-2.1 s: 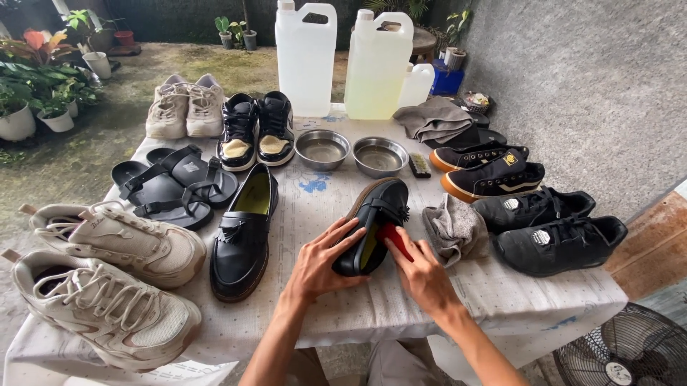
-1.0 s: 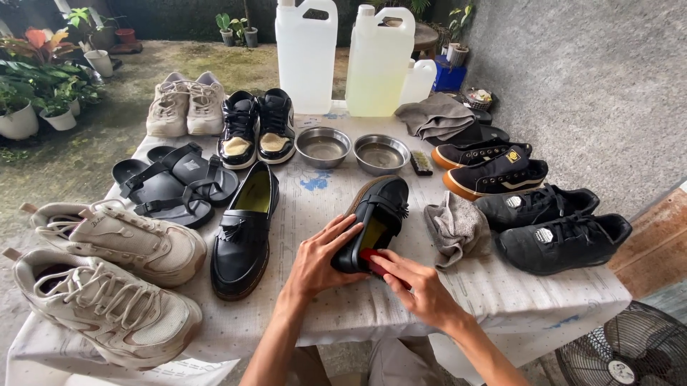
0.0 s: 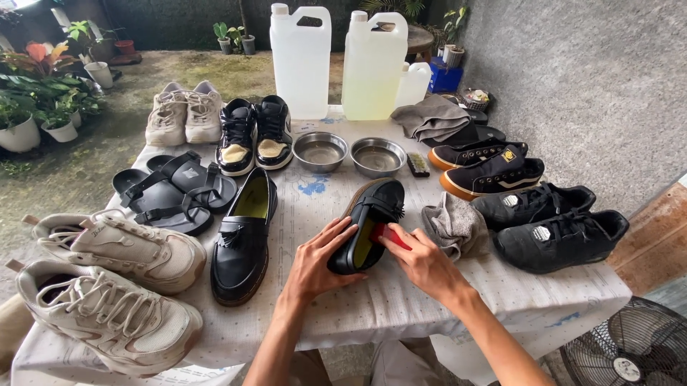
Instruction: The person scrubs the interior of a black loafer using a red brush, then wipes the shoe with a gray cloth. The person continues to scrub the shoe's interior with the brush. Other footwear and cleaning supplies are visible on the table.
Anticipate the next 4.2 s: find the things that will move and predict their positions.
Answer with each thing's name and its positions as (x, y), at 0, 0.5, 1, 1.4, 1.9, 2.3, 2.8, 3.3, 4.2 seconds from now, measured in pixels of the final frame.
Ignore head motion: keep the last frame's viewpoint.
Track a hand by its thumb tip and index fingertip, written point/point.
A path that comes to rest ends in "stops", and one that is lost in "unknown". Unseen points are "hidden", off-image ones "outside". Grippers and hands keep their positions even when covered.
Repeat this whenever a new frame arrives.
black tassel loafer: (370, 223) (372, 223) (372, 222) (375, 223) (376, 226) (376, 225) (374, 224) (373, 225) (356, 221)
red brush with black bristles: (391, 237) (382, 263) (380, 257) (390, 247) (385, 278) (394, 243) (386, 276) (385, 251) (407, 263)
left hand: (365, 279)/(358, 226) (364, 275)/(355, 224) (366, 275)/(354, 224) (368, 278)/(360, 229) (362, 284)/(363, 233) (368, 281)/(362, 231) (366, 279)/(360, 229) (367, 277)/(361, 231) (354, 261)/(332, 215)
right hand: (397, 253)/(385, 244) (385, 272)/(371, 255) (385, 272)/(371, 255) (398, 264)/(381, 248) (382, 283)/(367, 268) (400, 261)/(384, 245) (384, 285)/(373, 265) (400, 269)/(379, 248) (425, 258)/(422, 251)

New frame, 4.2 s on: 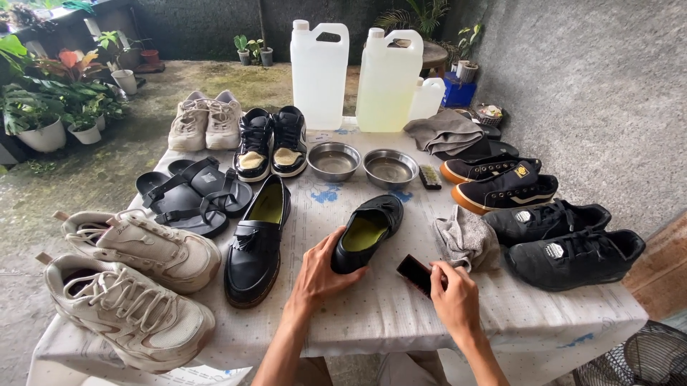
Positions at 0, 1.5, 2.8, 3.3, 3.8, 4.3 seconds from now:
black tassel loafer: (368, 231) (376, 241) (389, 233) (376, 233) stops
light gray cloth: (465, 238) (377, 237) (383, 259) (424, 246) (367, 250) (361, 260)
left hand: (364, 270)/(345, 224) (370, 293)/(363, 239) (371, 294)/(367, 254) (367, 287)/(361, 232) (361, 282)/(352, 229) (361, 282)/(355, 234)
right hand: (435, 270)/(432, 264) (388, 228)/(394, 249) (400, 267)/(399, 277) (438, 226)/(409, 216) (359, 283)/(353, 236) (352, 280)/(347, 247)

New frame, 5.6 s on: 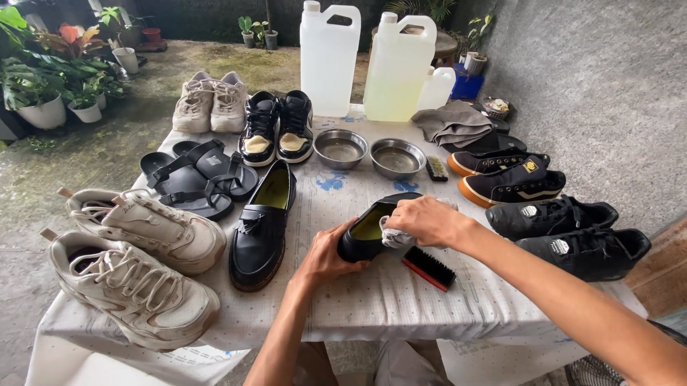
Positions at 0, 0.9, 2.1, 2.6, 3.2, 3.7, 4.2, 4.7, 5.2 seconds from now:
red brush with black bristles: (428, 268) (428, 268) (446, 251) (399, 206) (383, 210) (374, 213) (366, 214) (375, 211) (385, 208)
light gray cloth: (395, 233) (418, 209) (494, 258) stops
right hand: (424, 227)/(403, 227) (418, 184)/(416, 187) (440, 264)/(456, 243) (388, 204)/(405, 185) (373, 226)/(382, 189) (366, 220)/(373, 195) (358, 224)/(362, 199) (366, 221)/(375, 196) (375, 215)/(381, 193)

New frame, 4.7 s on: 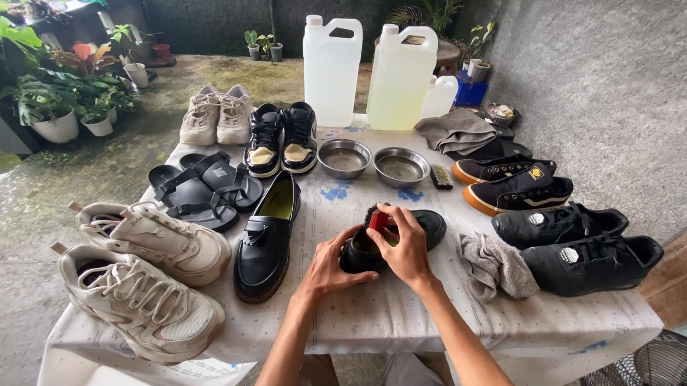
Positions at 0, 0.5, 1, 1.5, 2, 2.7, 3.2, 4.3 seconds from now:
red brush with black bristles: (377, 221) (385, 218) (387, 218) (384, 216) (369, 227) (365, 230) (368, 232) (368, 236)
left hand: (377, 282)/(364, 224) (375, 276)/(361, 232) (375, 275)/(362, 237) (375, 276)/(359, 239) (377, 276)/(349, 230) (374, 274)/(361, 231) stops
right hand: (369, 230)/(378, 205) (378, 224)/(384, 202) (380, 223)/(388, 205) (378, 222)/(387, 207) (366, 236)/(371, 216) (372, 242)/(369, 218) (380, 234)/(367, 206) (378, 238)/(359, 210)

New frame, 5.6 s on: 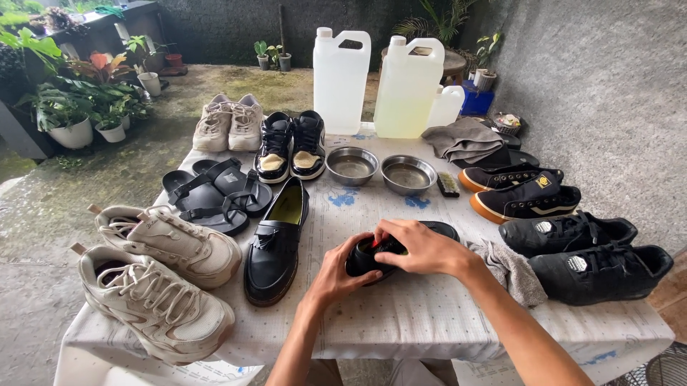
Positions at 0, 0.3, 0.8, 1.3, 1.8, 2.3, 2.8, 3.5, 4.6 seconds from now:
red brush with black bristles: (381, 247) (381, 247) (386, 249) (384, 248) (381, 245) (382, 242) (391, 245) (407, 250) (384, 246)
right hand: (376, 257)/(375, 242) (380, 243)/(371, 243) (387, 259)/(377, 245) (385, 256)/(375, 244) (390, 254)/(378, 247) (390, 249)/(376, 241) (402, 249)/(389, 242) (419, 249)/(401, 249) (395, 251)/(383, 241)

